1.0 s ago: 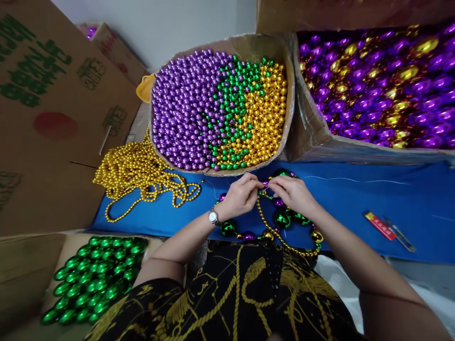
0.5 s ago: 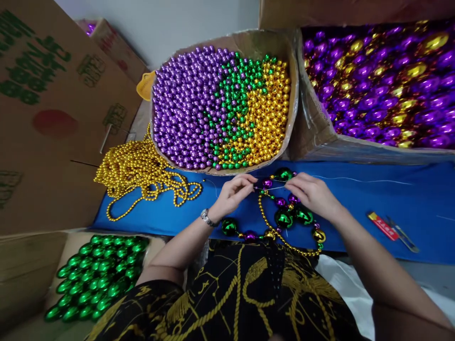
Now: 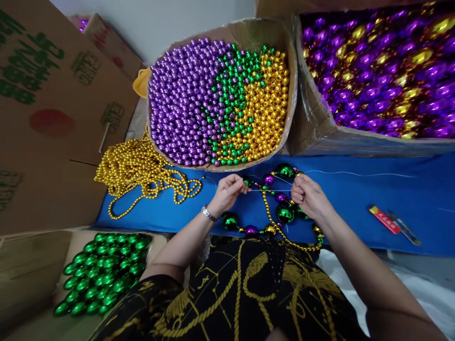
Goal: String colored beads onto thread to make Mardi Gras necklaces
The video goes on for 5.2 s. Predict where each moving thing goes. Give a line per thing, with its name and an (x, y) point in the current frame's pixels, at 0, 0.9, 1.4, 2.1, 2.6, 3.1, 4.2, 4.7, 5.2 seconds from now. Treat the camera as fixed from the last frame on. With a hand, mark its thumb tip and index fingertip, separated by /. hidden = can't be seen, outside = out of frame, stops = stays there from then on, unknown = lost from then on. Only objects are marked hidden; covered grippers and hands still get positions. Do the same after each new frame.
green, purple and gold bead necklace: (272, 210) (278, 212) (274, 212) (276, 214) (277, 214) (287, 220) (312, 220) (308, 221) (307, 220)
metal thread snips: (405, 228) (405, 228) (405, 228) (405, 228) (405, 228) (405, 228) (405, 222) (363, 211) (364, 209)
white thread: (348, 173) (363, 176) (356, 174) (360, 176) (361, 177) (377, 182) (411, 179) (415, 180) (411, 178)
left hand: (246, 181)/(243, 187) (269, 180)/(267, 183) (265, 182)/(265, 181) (267, 186)/(269, 186) (262, 184)/(256, 186) (310, 194)/(310, 192) (338, 207)/(354, 203) (343, 209)/(369, 198) (345, 209)/(371, 197)
right hand: (295, 177)/(299, 186) (271, 183)/(265, 178) (268, 188)/(264, 184) (277, 187)/(280, 189) (305, 180)/(306, 188) (307, 196)/(304, 203) (410, 235)/(407, 222) (357, 215)/(337, 202) (364, 216)/(351, 205)

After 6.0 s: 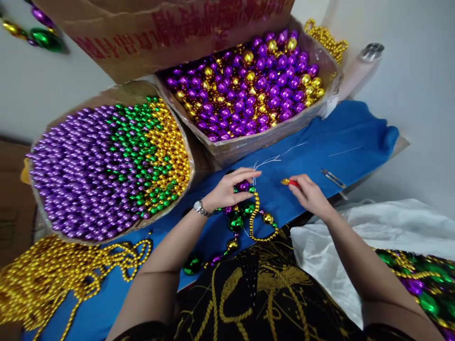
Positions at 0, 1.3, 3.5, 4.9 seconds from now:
green, purple and gold bead necklace: (237, 224) (235, 229) outside hidden
white thread: (277, 156) (272, 166) (272, 166) (215, 194)
left hand: (255, 197)/(263, 174) (254, 203)/(261, 197) (268, 286)/(275, 278) (162, 242)/(158, 221)
right hand: (290, 187)/(286, 181) (285, 187)/(290, 183) (373, 286)/(367, 269) (185, 223)/(190, 220)

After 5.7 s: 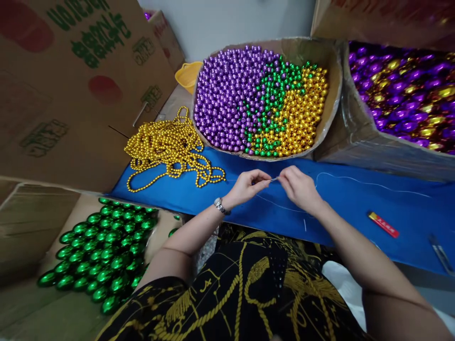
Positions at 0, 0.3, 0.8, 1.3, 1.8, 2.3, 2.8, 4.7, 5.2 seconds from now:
long heaped gold bead strand: (167, 148) (164, 151) (168, 152) (172, 153) (173, 153) (172, 156) (165, 162) hidden (157, 167)
white thread: (320, 174) (321, 176) (321, 177) (324, 176) (325, 175) (323, 176) (329, 177) hidden hidden
left hand: (271, 183)/(270, 179) (275, 185)/(274, 184) (279, 189)/(277, 192) (281, 191)/(279, 194) (281, 188)/(278, 192) (282, 188)/(281, 192) (274, 185)/(276, 185) unknown
right hand: (277, 179)/(278, 183) (283, 189)/(282, 193) (283, 195)/(282, 194) (285, 185)/(282, 187) (287, 186)/(283, 180) (288, 185)/(285, 186) (305, 186)/(299, 177) unknown

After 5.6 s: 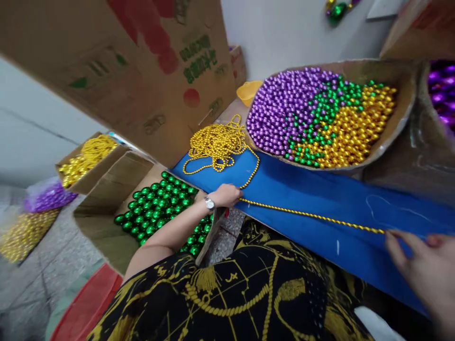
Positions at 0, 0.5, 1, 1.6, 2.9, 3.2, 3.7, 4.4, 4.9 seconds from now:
metal thread snips: outside outside outside outside outside outside outside outside (353, 218)
short gold bead strand: hidden hidden hidden hidden hidden (319, 206) (329, 208) (415, 218) (415, 218)
white thread: hidden (375, 205) (375, 205) (375, 205) (375, 205) (371, 196) (385, 203) (371, 206) (371, 206)
left hand: (236, 199)/(235, 200) (231, 192)/(230, 191) (257, 208)/(258, 206) (253, 207)/(254, 206) (254, 197)/(254, 199) (273, 191)/(271, 192) (256, 181)/(251, 181) (246, 174)/(240, 175) (242, 169)/(238, 171)

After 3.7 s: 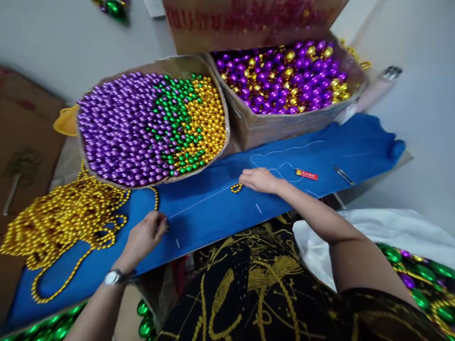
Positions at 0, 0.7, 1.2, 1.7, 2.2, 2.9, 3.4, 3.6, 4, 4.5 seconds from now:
metal thread snips: (344, 175) (342, 169) (252, 184) (215, 189) (230, 181) (450, 202) (339, 212) (331, 213) (330, 206) (339, 203)
long heaped gold bead strand: (71, 216) (92, 213) (66, 222) (69, 218) (78, 217) stops
short gold bead strand: (237, 188) (277, 156) (277, 156) (277, 156) (277, 156) (272, 161) (269, 167) (270, 166) (270, 166) (269, 163)
white thread: (259, 159) (257, 165) (257, 165) (257, 165) (256, 163) (317, 193) (270, 156) (274, 156) (276, 155) (281, 153)
left hand: (164, 220)/(161, 223) (149, 221)/(144, 226) (135, 222)/(135, 227) (124, 227)/(123, 232) (175, 202)/(176, 198) (300, 191)/(300, 191) (310, 204)/(308, 207) (313, 202)/(312, 206) (316, 202)/(315, 206) (319, 187)/(314, 189)
right hand: (240, 183)/(241, 184) (337, 168)/(338, 165) (254, 186)/(249, 179) (215, 192)/(215, 181) (232, 184)/(235, 181) (414, 202)/(407, 207) (335, 215)/(330, 208) (323, 213)/(320, 209) (325, 209)/(320, 207) (333, 203)/(329, 206)

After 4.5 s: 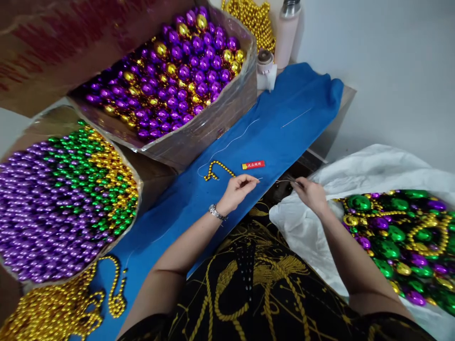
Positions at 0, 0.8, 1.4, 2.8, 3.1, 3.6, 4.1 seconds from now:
metal thread snips: (293, 181) (284, 157) stops
white thread: (205, 165) (200, 162) (197, 165) (196, 166) (196, 165) (196, 165) (205, 152)
long thin beading needle: (297, 117) (272, 148) (249, 176) (248, 182) (247, 183) (245, 185) (240, 138)
left hand: (258, 182)/(258, 183) (245, 176)/(247, 178) (236, 179)/(239, 176) (237, 177)/(239, 177) (237, 179)/(239, 178) (234, 177)/(236, 179) (193, 151)/(196, 157)
right hand: (290, 181)/(292, 183) (288, 124)/(286, 128) (252, 181)/(248, 180) (246, 184)/(243, 183) (245, 185)/(242, 184) (244, 189)/(239, 184) (212, 163)/(203, 154)

